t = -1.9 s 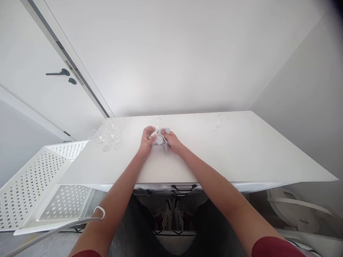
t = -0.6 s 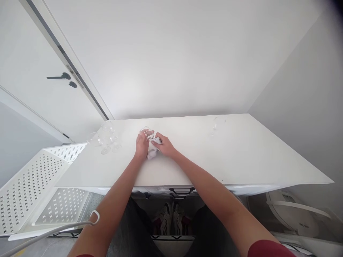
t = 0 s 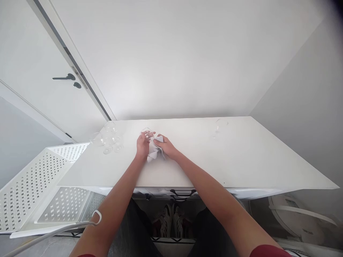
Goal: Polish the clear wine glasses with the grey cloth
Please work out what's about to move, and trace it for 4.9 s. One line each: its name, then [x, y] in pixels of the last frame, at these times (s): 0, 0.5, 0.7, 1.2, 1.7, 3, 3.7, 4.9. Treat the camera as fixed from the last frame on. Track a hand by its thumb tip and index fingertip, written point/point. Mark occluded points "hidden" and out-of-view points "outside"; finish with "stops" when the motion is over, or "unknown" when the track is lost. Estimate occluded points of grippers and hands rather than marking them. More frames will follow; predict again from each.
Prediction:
grey cloth: [155, 148] [157, 150] [166, 140] [167, 146] [169, 144] [165, 142] [166, 141] [169, 142]
clear wine glass: [147, 136] [148, 135] [149, 135] [155, 139] [157, 138] [153, 137] [155, 136] [157, 136]
left hand: [142, 132]/[150, 133] [143, 133]/[149, 132] [147, 134]/[147, 131] [157, 141]/[154, 132] [158, 140]/[155, 133] [150, 136]/[150, 130] [149, 135]/[150, 133] [154, 137]/[152, 131]
right hand: [154, 141]/[158, 142] [155, 139]/[159, 141] [169, 131]/[170, 133] [168, 131]/[167, 135] [169, 131]/[169, 137] [164, 134]/[165, 137] [163, 135]/[163, 136] [169, 130]/[170, 134]

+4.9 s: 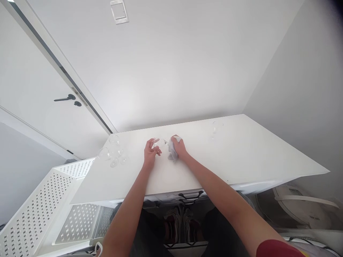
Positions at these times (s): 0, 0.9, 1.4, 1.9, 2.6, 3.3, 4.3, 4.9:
grey cloth: [173, 148] [169, 154] [166, 161] [168, 159] stops
clear wine glass: [161, 145] [157, 147] [155, 149] [156, 147] [151, 144] [156, 144] stops
left hand: [158, 146]/[156, 140] [150, 144]/[152, 140] [151, 143]/[154, 141] [152, 144]/[153, 140] [150, 144]/[144, 137] [156, 146]/[151, 138] stops
right hand: [171, 137]/[172, 141] [167, 141]/[167, 145] [162, 151]/[162, 155] [162, 149]/[163, 153] [165, 156]/[158, 153] [165, 157]/[160, 156] stops

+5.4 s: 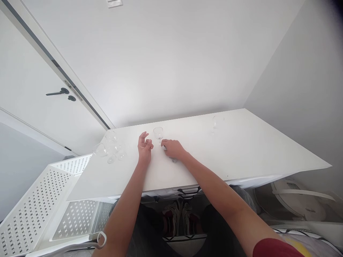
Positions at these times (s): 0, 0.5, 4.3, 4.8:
grey cloth: [169, 153] [181, 149] [184, 147] [184, 147]
clear wine glass: [159, 135] [185, 126] [196, 123] [196, 123]
right hand: [167, 150]/[163, 148] [181, 143]/[181, 142] [184, 140]/[186, 138] [184, 139]/[186, 138]

